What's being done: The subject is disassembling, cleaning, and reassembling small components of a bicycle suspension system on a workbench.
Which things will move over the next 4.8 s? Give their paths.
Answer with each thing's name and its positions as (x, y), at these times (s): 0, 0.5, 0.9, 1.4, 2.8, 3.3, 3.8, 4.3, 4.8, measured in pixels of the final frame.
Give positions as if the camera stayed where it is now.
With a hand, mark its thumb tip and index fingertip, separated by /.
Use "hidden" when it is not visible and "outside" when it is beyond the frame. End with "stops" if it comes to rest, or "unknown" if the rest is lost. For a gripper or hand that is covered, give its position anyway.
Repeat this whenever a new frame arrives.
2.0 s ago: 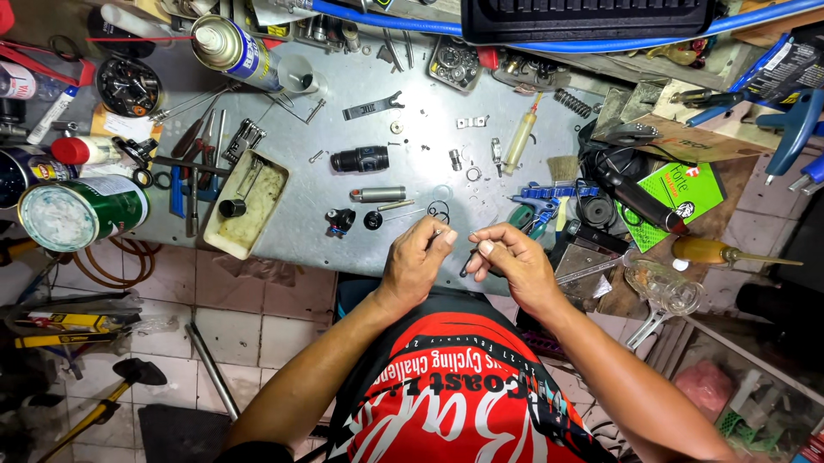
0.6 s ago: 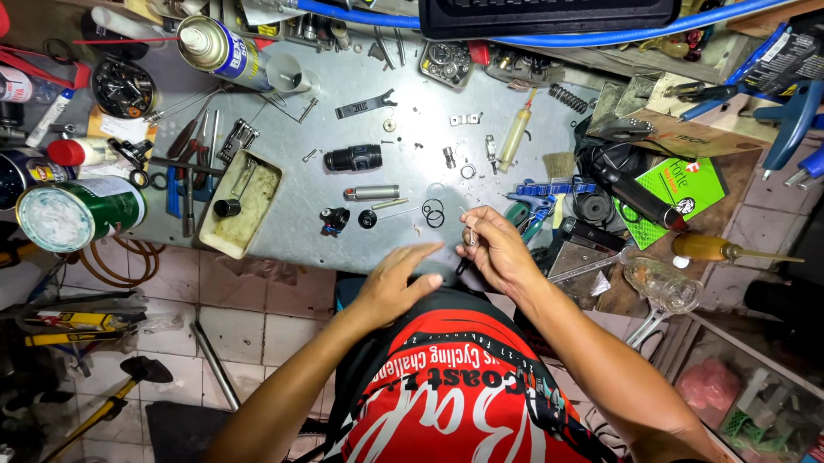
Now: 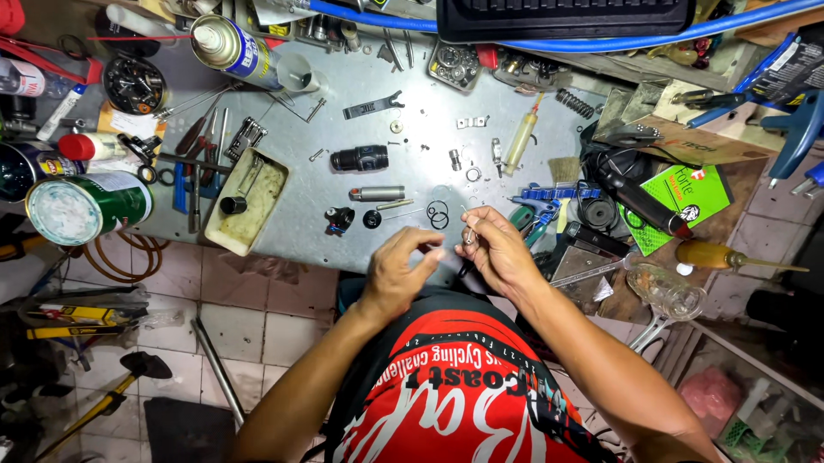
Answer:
left hand: (439, 252)/(441, 243) (475, 246)/(481, 240) (466, 242)/(471, 238) (459, 239)/(463, 236) (456, 240)/(465, 235) (457, 243)/(465, 236) (456, 243)/(464, 237) stops
right hand: (470, 220)/(466, 215) (465, 221)/(462, 216) (474, 227)/(470, 222) (480, 252)/(471, 242) stops

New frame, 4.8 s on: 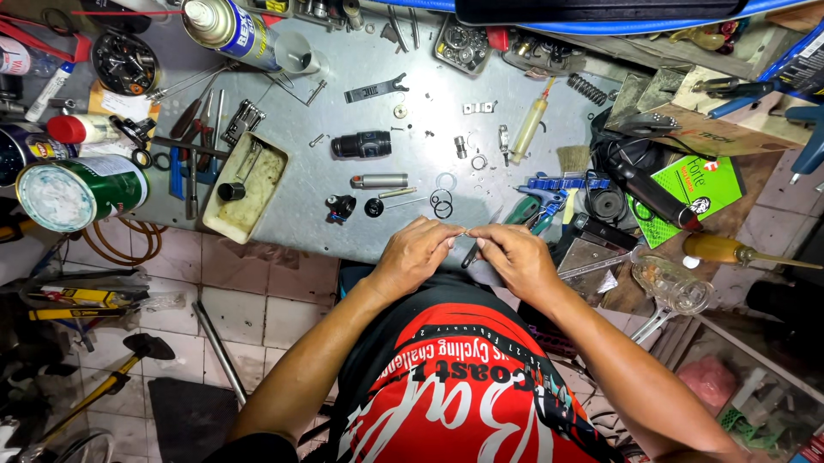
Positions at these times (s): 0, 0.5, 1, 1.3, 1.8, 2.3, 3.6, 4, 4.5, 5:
small silver metal valve part: (462, 233) (464, 233) (464, 233) (461, 235) (462, 244) stops
thin metal pin: (470, 234) (472, 235) (471, 238) (471, 240) (470, 244) (472, 250) (474, 251) hidden hidden hidden
left hand: (454, 239)/(466, 232) (455, 238)/(467, 233) (456, 238)/(466, 232) (454, 239)/(463, 234) (455, 246)/(463, 243) (455, 250)/(462, 249) (457, 249)/(467, 250) (457, 247)/(468, 245) stops
right hand: (482, 240)/(472, 236) (482, 240)/(470, 235) (481, 242)/(474, 238) (481, 244)/(474, 240) (481, 246)/(478, 244) (484, 250)/(474, 253) (486, 253)/(476, 251) (488, 248)/(478, 245) stops

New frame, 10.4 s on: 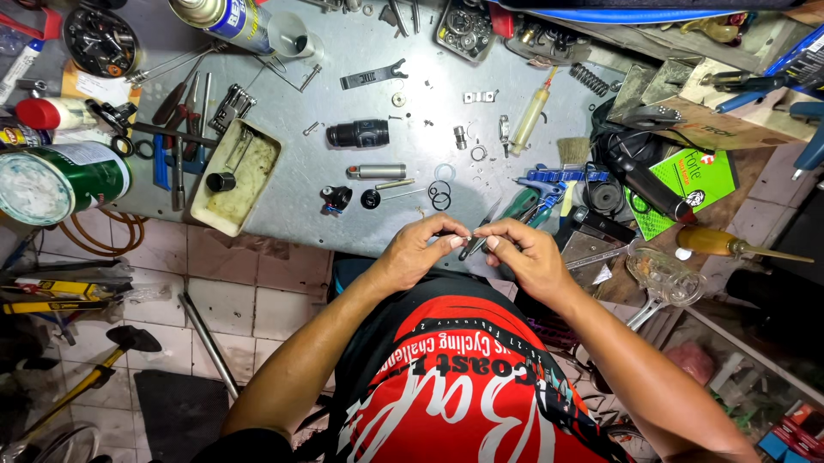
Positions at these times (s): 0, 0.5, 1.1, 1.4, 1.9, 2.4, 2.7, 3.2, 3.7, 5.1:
small silver metal valve part: (465, 239) (466, 239) (465, 239) (465, 239) (466, 238) (465, 238) (464, 239) (448, 229) (441, 237) (387, 182)
thin metal pin: hidden hidden hidden (474, 243) hidden hidden hidden hidden hidden (405, 186)
left hand: (460, 240)/(467, 233) (460, 238)/(467, 233) (460, 238)/(467, 234) (459, 237)/(466, 233) (461, 238)/(465, 229) (458, 238)/(465, 233) (457, 237)/(465, 233) (449, 230)/(456, 226) (448, 239)/(448, 237) (383, 184)/(400, 182)
right hand: (488, 242)/(478, 235) (485, 240)/(475, 234) (487, 240)/(476, 238) (484, 244)/(474, 242) (482, 240)/(476, 231) (480, 240)/(473, 231) (479, 239)/(474, 232) (480, 239)/(473, 232) (479, 239)/(472, 234) (415, 203)/(412, 193)

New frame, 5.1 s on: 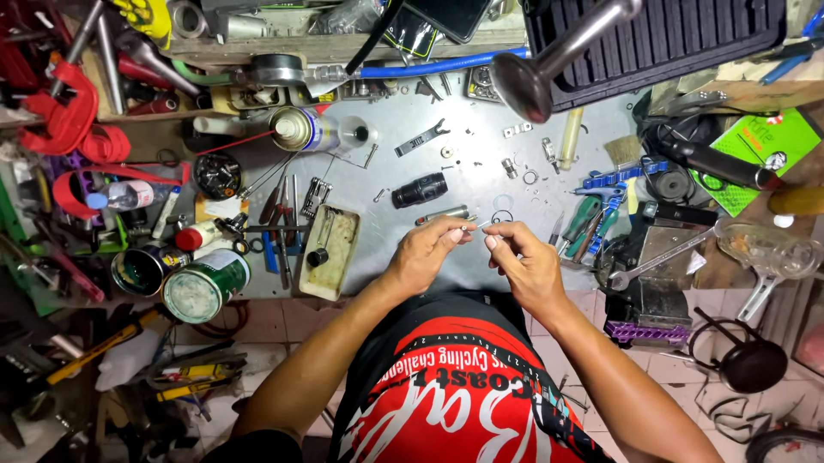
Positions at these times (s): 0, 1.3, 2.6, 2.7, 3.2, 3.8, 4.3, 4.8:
small silver metal valve part: (465, 229) (510, 246) (527, 241) (525, 241) (526, 246) (524, 248) (522, 251) (518, 256)
thin metal pin: (480, 228) (519, 250) (538, 238) (538, 239) (539, 244) (536, 248) (534, 251) (529, 258)
left hand: (462, 231)/(475, 226) (507, 248)/(521, 238) (522, 242)/(529, 236) (522, 243)/(529, 237) (525, 248)/(529, 243) (522, 249)/(525, 245) (521, 252)/(521, 248) (520, 259)/(518, 256)
right hand: (493, 241)/(487, 232) (530, 253)/(523, 246) (552, 244)/(544, 237) (552, 244)/(545, 238) (553, 247)/(548, 246) (548, 250)/(547, 251) (548, 250)/(545, 250) (545, 258)/(543, 259)

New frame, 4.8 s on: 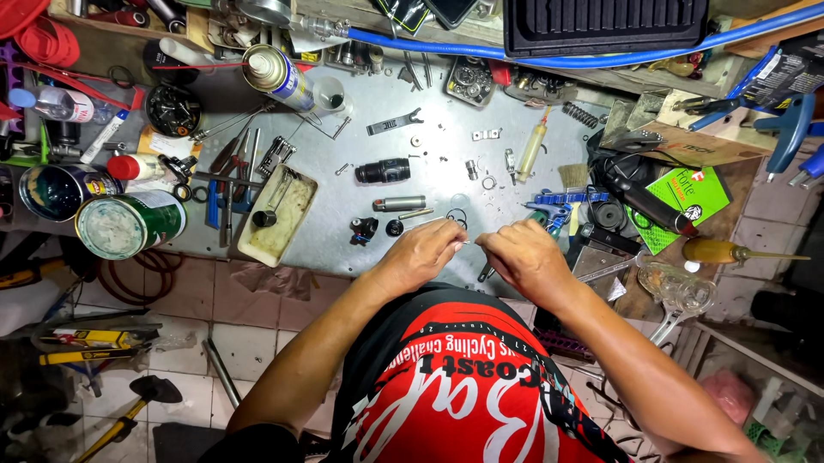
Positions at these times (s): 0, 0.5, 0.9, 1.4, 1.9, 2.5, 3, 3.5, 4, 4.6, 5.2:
thin metal pin: (471, 243) (471, 242) (471, 243) (476, 240) (473, 239) (472, 241) (475, 244) (480, 245) (481, 253) (496, 245) (461, 256)
left hand: (463, 244)/(462, 242) (464, 245)/(461, 243) (465, 246)/(461, 245) (467, 244)/(465, 242) (466, 241)/(461, 244) (462, 244)/(459, 243) (465, 245)/(462, 242) (468, 246)/(469, 242) (468, 253)/(475, 250) outside/(521, 462) (416, 251)/(418, 248)
right hand: (485, 245)/(484, 246) (485, 242)/(481, 243) (486, 244)/(483, 245) (487, 243)/(486, 246) (486, 242)/(483, 242) (485, 247)/(481, 246) (486, 247)/(482, 246) (491, 250)/(483, 247) (491, 259)/(484, 253) (505, 248)/(499, 242) (466, 256)/(469, 250)

